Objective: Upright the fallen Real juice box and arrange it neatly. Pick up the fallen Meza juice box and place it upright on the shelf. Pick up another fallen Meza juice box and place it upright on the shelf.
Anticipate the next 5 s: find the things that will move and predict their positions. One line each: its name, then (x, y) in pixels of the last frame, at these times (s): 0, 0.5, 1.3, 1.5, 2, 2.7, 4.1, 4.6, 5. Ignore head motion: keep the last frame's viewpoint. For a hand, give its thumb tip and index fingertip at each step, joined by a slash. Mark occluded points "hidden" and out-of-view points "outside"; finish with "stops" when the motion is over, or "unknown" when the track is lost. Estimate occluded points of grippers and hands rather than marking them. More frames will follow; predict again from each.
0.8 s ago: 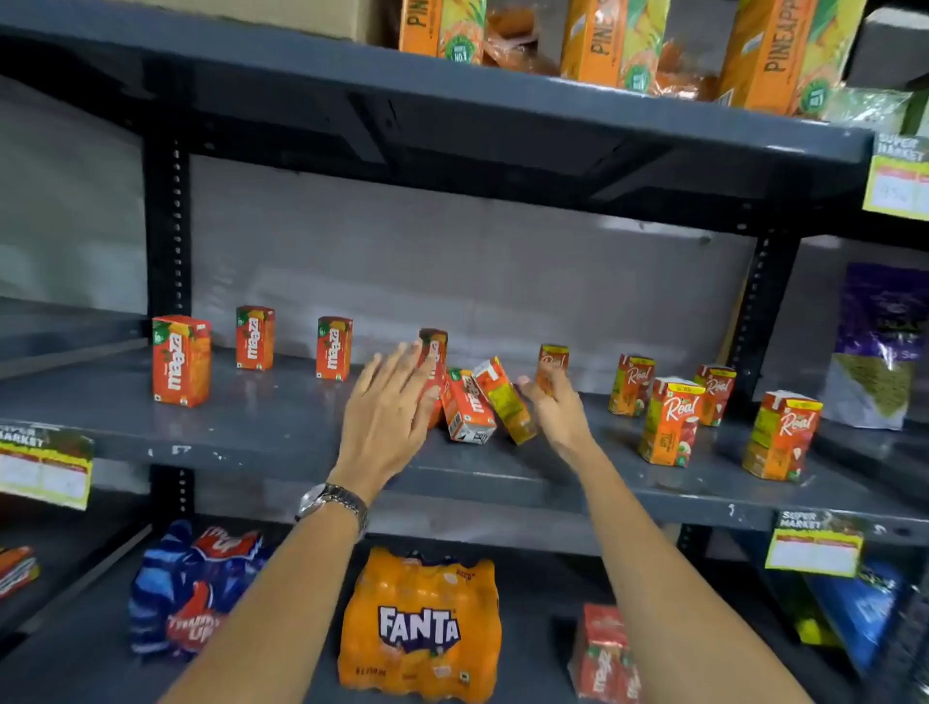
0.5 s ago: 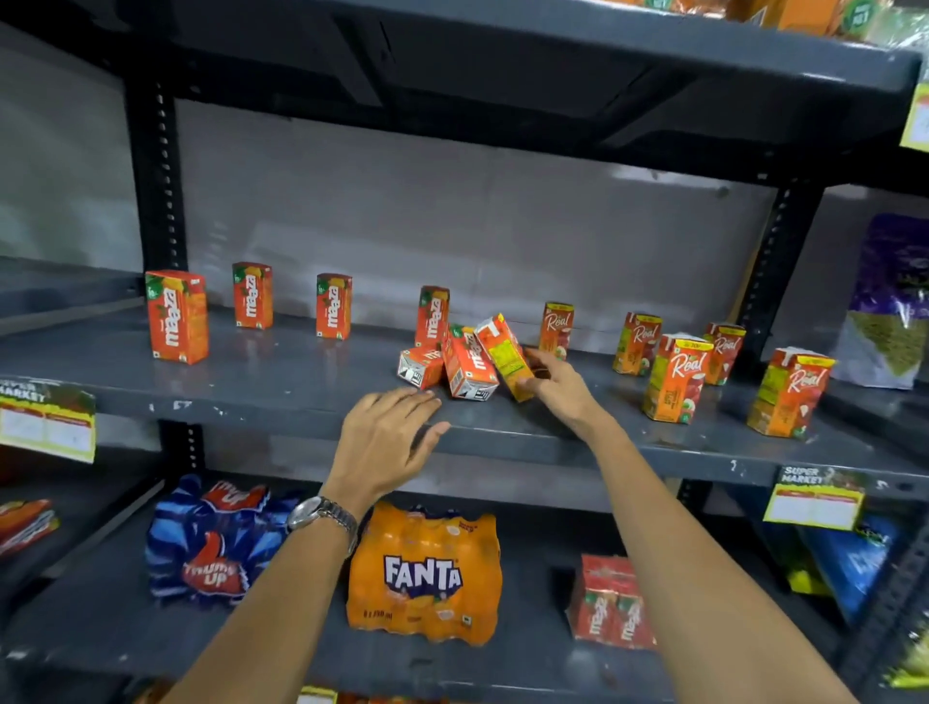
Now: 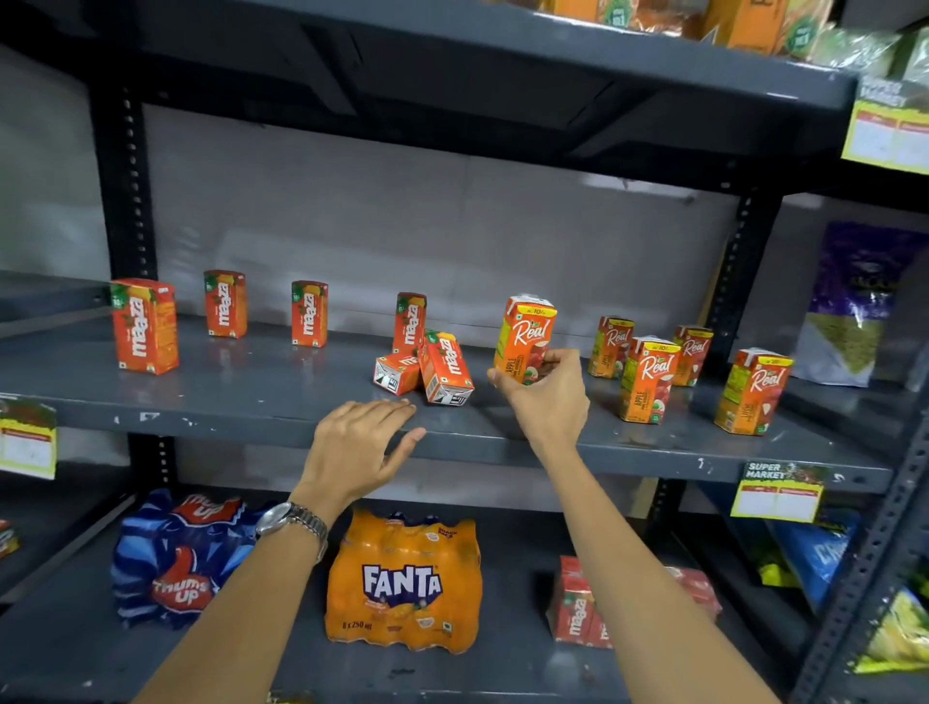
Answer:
Real juice box: (524, 340) (543, 347) (572, 367) stops
Maaza juice box: (444, 367) (444, 367) (448, 367) (443, 367) (479, 315) (326, 302) (277, 332) stops
Maaza juice box: (396, 373) (396, 373) (396, 373) (396, 373) (396, 373) (396, 373) (411, 381) (417, 377) (406, 353)
left hand: (421, 424)/(407, 411) (420, 426)/(408, 409) (355, 398)/(345, 385) (331, 404)/(321, 401) (329, 406)/(319, 402) (216, 385)/(215, 366) (387, 410)/(382, 407) (366, 422)/(362, 406) (366, 423)/(362, 405)
right hand: (490, 367)/(543, 358) (515, 371)/(566, 360) (467, 351)/(457, 366) (461, 360)/(460, 360) (496, 327)/(498, 306) (350, 315)/(352, 291) (458, 354)/(457, 362) (433, 349)/(476, 363) (412, 339)/(433, 319)

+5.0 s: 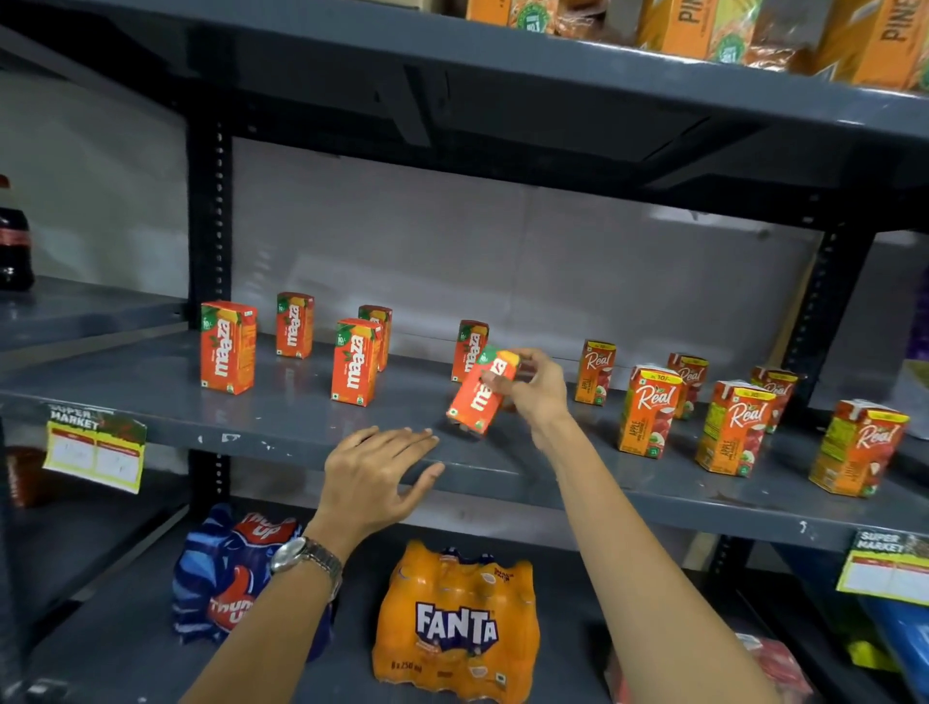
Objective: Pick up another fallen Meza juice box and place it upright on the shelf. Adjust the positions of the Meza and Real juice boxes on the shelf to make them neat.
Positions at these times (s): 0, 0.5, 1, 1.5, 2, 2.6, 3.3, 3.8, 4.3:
Maaza juice box: (482, 389) (526, 365) (499, 374) (472, 377) (466, 376) (463, 382) (461, 384) (454, 383) (454, 383)
left hand: (438, 459)/(431, 439) (438, 461)/(429, 440) (434, 457)/(430, 440) (414, 452)/(412, 439) (390, 395)/(334, 360) (376, 398)/(328, 361) (384, 399)/(307, 341) (588, 418)/(582, 373) (616, 433)/(609, 400)
right hand: (484, 373)/(504, 353) (550, 320)/(546, 302) (511, 335)/(509, 324) (482, 357)/(498, 336) (450, 407)/(475, 388) (447, 419)/(470, 392) (440, 422)/(471, 392) (664, 432)/(678, 403) (642, 443)/(641, 419)

